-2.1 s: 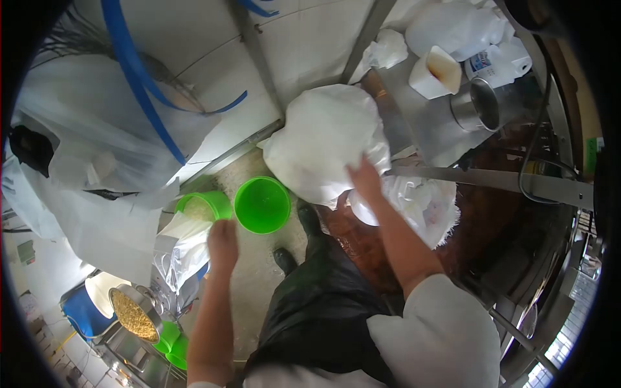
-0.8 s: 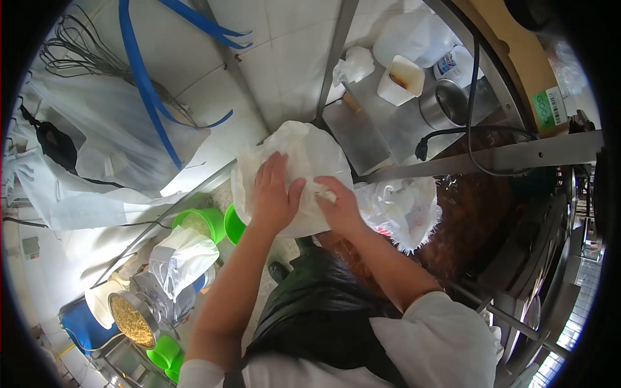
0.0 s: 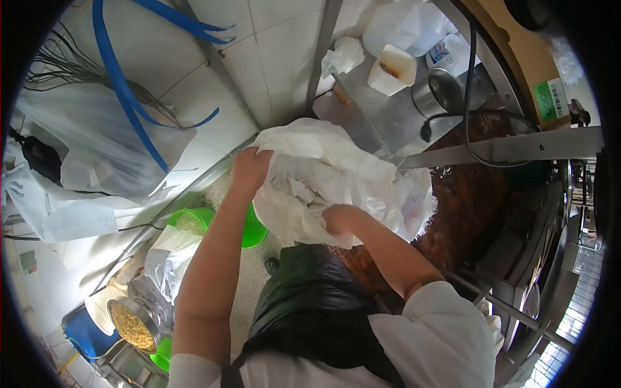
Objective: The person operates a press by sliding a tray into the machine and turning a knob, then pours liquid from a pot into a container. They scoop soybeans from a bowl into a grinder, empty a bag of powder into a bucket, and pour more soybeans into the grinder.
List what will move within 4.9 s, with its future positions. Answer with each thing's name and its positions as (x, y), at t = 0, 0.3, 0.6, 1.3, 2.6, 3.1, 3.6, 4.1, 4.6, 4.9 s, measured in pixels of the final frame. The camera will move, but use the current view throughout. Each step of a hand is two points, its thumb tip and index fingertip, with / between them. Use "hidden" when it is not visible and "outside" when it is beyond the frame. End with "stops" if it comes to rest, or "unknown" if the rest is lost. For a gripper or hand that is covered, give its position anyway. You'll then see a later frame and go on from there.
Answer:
large white woven sack: (325, 182) (326, 174) (330, 164) (342, 156) (313, 134) stops
white plastic bag with green print: hidden hidden hidden hidden (237, 384) outside (226, 382) (238, 376) outside (260, 384)
translucent white plastic chute bag: (173, 257) (173, 257) (173, 257) (173, 257) (173, 257) (173, 257) (173, 257) (173, 257) (166, 267) (180, 282)
left hand: (269, 146)/(267, 152) (278, 137)/(269, 149) (268, 121)/(272, 132) (287, 167)/(261, 142) outside outside (255, 382)/(255, 379) (260, 387)/(256, 385) outside outside
right hand: (332, 225)/(329, 216) (322, 177)/(324, 165) (336, 165)/(331, 156) (422, 120)/(416, 104) (211, 367)/(211, 368) (281, 323)/(288, 318) (241, 381)/(245, 373) (226, 365)/(231, 359) (160, 312)/(159, 310) (149, 316)/(148, 315)

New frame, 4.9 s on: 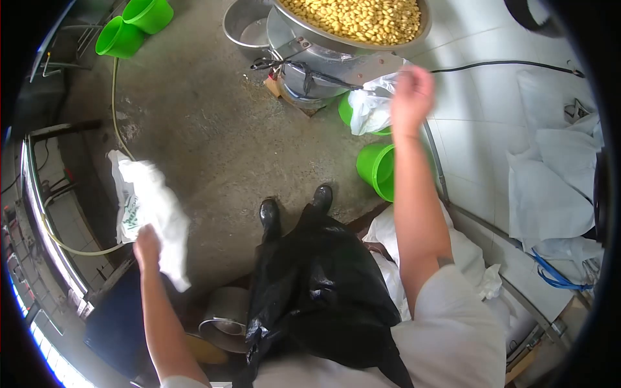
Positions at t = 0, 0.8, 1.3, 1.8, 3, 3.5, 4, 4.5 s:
white plastic bag with green print: (150, 213) (251, 157) (255, 152) (242, 153) (226, 159) (227, 152) (239, 177) (239, 177)
green plastic bucket: (357, 114) (357, 114) (352, 138) (304, 164) (264, 216) (248, 204) (283, 231) (317, 199)
left hand: (139, 228)/(139, 231) (259, 152)/(258, 158) (283, 150)/(282, 151) (277, 156)/(275, 157) (211, 215)/(216, 216) (198, 194)/(194, 201) (247, 251)/(235, 238) (263, 194)/(282, 192)
right hand: (404, 68)/(405, 66) (373, 129)/(370, 132) (359, 161)/(364, 157) (284, 188)/(296, 178) (291, 183)/(274, 190) (271, 176)/(259, 181) (320, 224)/(313, 206) (355, 212)/(343, 210)

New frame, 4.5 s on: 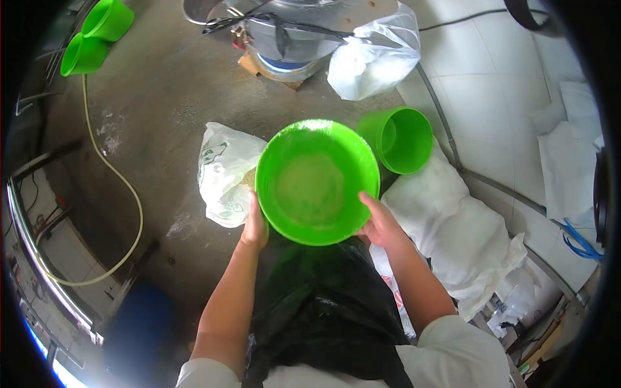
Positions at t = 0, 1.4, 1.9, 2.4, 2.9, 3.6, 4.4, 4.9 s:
white plastic bag with green print: (228, 175) (245, 181) (291, 304) (397, 332) (369, 367) (421, 384) hidden hidden
green plastic bucket: (317, 182) (366, 87) stops
left hand: (249, 189)/(273, 182) (235, 238)/(239, 227) (231, 353)/(235, 345) (262, 356)/(255, 345) (181, 304)/(171, 297) (245, 311)/(237, 302) (171, 304)/(167, 300) (112, 194)/(114, 197)
right hand: (367, 195)/(352, 193) (264, 162)/(287, 171) (322, 317)/(325, 293) (409, 345)/(417, 335) (393, 374)/(401, 367) (438, 375)/(443, 374) (341, 329)/(346, 309) (364, 207)/(368, 196)

